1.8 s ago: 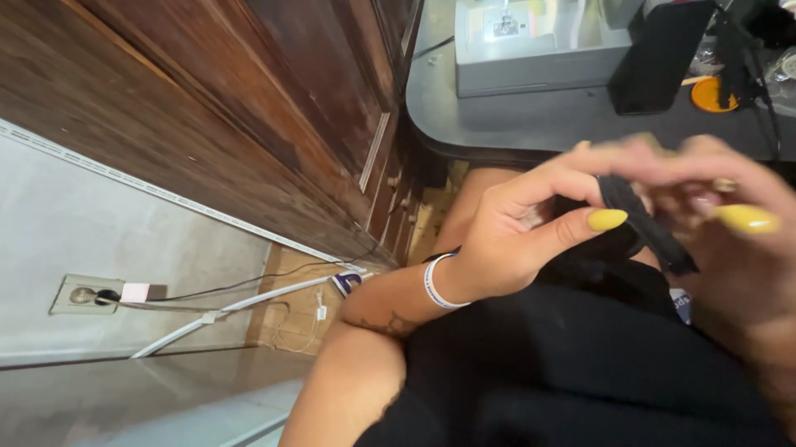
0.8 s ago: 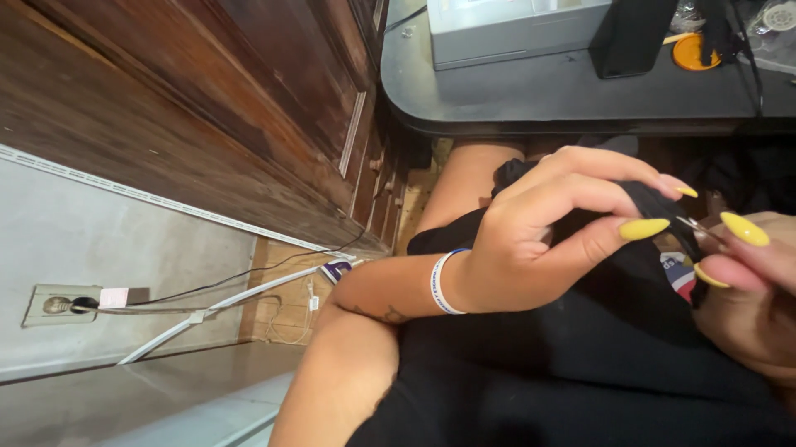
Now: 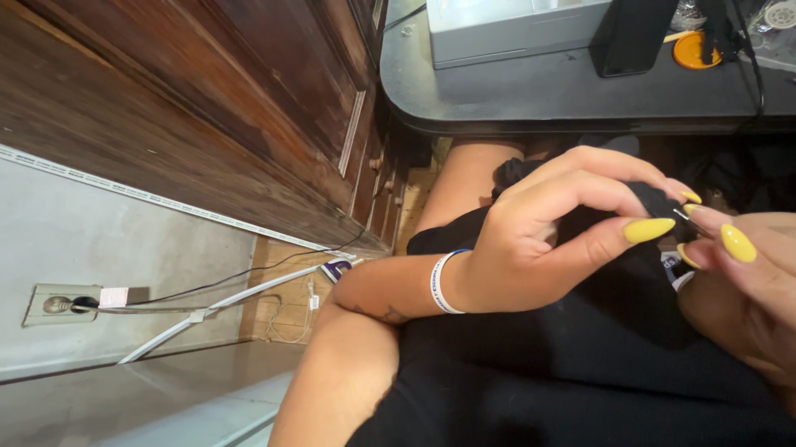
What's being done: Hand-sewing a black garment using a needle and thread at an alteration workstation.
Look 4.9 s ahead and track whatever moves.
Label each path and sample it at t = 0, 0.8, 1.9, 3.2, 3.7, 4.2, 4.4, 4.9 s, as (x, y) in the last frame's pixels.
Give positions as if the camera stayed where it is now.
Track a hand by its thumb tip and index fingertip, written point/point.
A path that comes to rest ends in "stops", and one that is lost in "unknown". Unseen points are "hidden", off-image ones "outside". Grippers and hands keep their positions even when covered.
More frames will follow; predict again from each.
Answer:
black garment: (637, 206) (642, 212) (647, 211) (632, 214) (622, 199) (617, 194) (611, 185) (563, 161)
seam ripper with cream handle: (706, 231) (703, 249) (703, 254) (780, 230) (733, 260) (730, 285) (734, 288) hidden
left hand: (646, 227)/(644, 229) (631, 223)/(631, 228) (630, 227)/(633, 234) (608, 212)/(607, 224) (604, 205)/(593, 215) (623, 223)/(601, 218) (612, 233)/(599, 233) (625, 209)/(630, 223)
right hand: (703, 240)/(726, 241) (693, 269)/(706, 257) (671, 278)/(706, 255) (723, 191)/(712, 194) (646, 234)/(659, 236) (646, 259)/(667, 269) (656, 259)/(675, 266) (786, 218)/(789, 168)

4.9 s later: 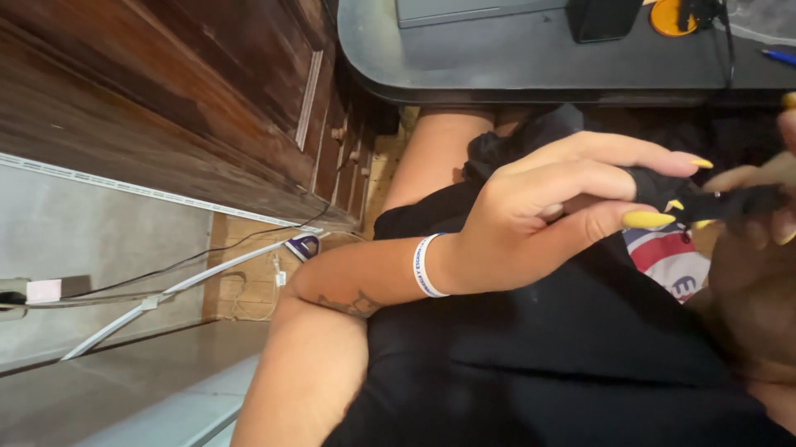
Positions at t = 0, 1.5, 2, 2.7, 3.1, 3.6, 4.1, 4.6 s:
seam ripper with cream handle: hidden (713, 214) (707, 213) (710, 195) (713, 212) (698, 214) (696, 203) (690, 203)
left hand: (625, 205)/(627, 219) (652, 208)/(662, 207) (646, 208)/(656, 204) (628, 187)/(664, 194) (635, 201)/(644, 218) (633, 202)/(646, 218) (623, 202)/(643, 215) (630, 195)/(638, 220)
right hand: (767, 202)/(772, 147) (695, 198)/(709, 183) (724, 212)/(713, 230) (714, 203)/(731, 218) (713, 221)/(729, 226) (698, 217)/(712, 225) (690, 218)/(716, 223) (681, 209)/(712, 223)

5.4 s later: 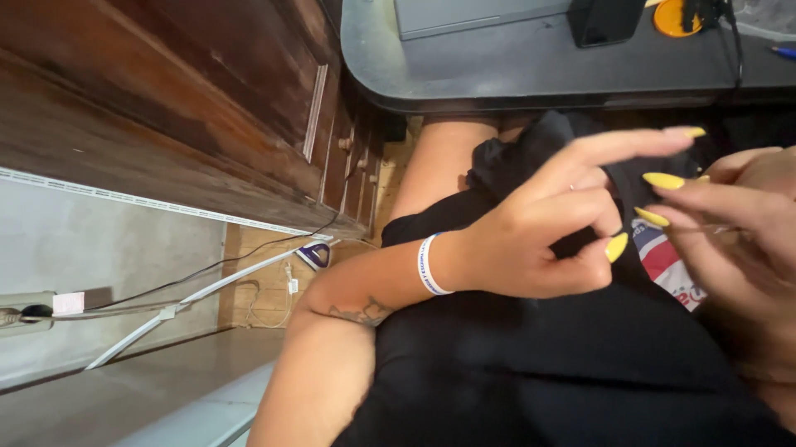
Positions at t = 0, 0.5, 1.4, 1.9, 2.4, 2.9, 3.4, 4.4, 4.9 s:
black garment: (553, 149) (592, 155) (589, 133) (590, 143) (590, 139) (587, 135) (582, 125) (585, 136) (585, 135)
seam ripper with cream handle: (716, 228) (710, 189) (772, 202) hidden hidden hidden (657, 31) (690, 226) (684, 220)
left hand: (614, 230)/(588, 247) (591, 213)/(573, 226) (606, 197)/(619, 197) (600, 199)/(604, 200) (592, 190)/(583, 197) (597, 183)/(586, 196) (593, 176)/(607, 164) (611, 205)/(624, 200) (613, 203)/(624, 203)
right hand: (646, 205)/(662, 177) (663, 169)/(663, 193) (777, 157)/(753, 160) outside outside (597, 15)/(628, 6) (678, 31)/(660, 37) (714, 257)/(702, 236) (712, 243)/(715, 232)

